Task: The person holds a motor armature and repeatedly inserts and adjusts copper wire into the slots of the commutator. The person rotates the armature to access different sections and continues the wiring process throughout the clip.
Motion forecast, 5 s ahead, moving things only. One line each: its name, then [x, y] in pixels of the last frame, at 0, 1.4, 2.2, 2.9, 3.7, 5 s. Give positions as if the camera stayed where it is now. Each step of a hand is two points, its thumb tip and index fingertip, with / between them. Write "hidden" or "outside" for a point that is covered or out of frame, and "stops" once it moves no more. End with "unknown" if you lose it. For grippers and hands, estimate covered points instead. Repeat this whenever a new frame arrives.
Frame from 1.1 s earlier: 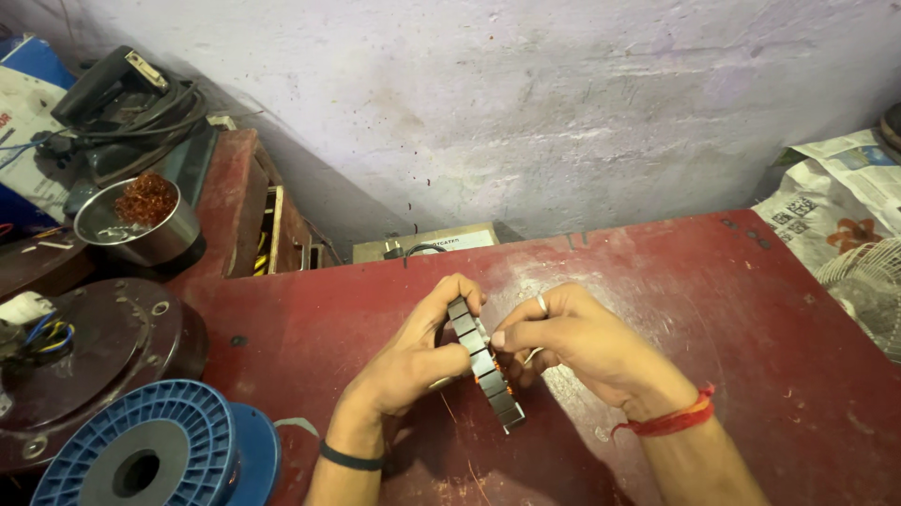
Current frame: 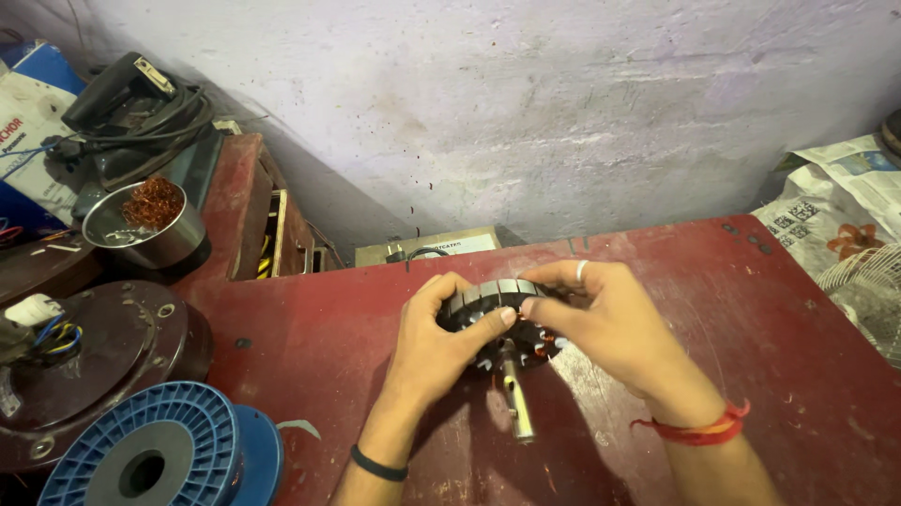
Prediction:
round motor armature with metal shaft and copper windings: [503, 326] [501, 322] [497, 319] [500, 323] [521, 337] [521, 339]
left hand: [508, 316]/[477, 317] [500, 315]/[492, 293] [492, 301]/[486, 292] [509, 323]/[493, 293] [534, 350]/[539, 299] [524, 341]/[514, 318]
right hand: [533, 304]/[523, 289] [523, 317]/[512, 289] [493, 337]/[510, 340] [511, 365]/[509, 374] [555, 286]/[544, 296] [560, 291]/[550, 298]

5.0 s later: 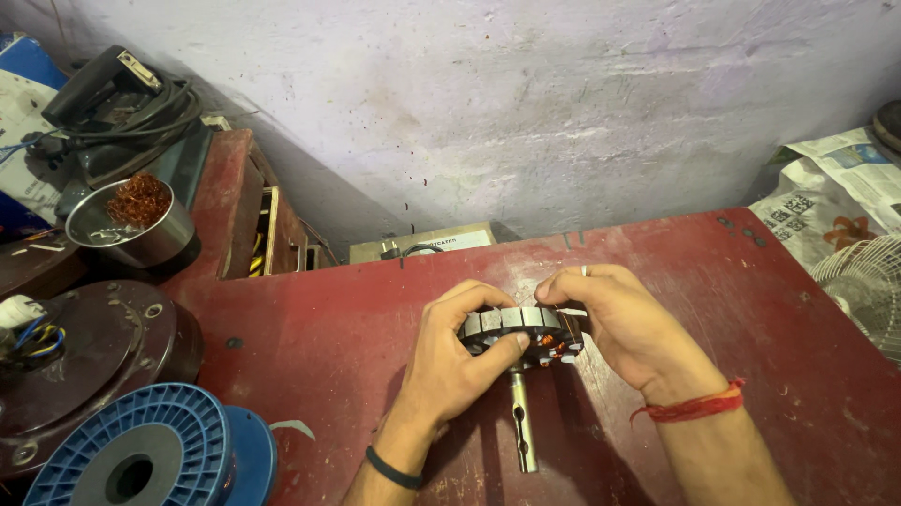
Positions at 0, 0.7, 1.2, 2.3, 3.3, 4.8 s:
round motor armature with metal shaft and copper windings: [517, 337] [509, 337] [487, 316] [494, 315] [498, 318] [500, 342]
left hand: [520, 340]/[510, 316] [529, 344]/[509, 320] [482, 301]/[484, 298] [497, 309]/[496, 288] [495, 310]/[499, 306] [443, 291]/[452, 285]
right hand: [556, 288]/[547, 295] [547, 279]/[531, 285] [509, 338]/[523, 340] [516, 302]/[506, 275] [521, 307]/[508, 280] [543, 355]/[517, 314]

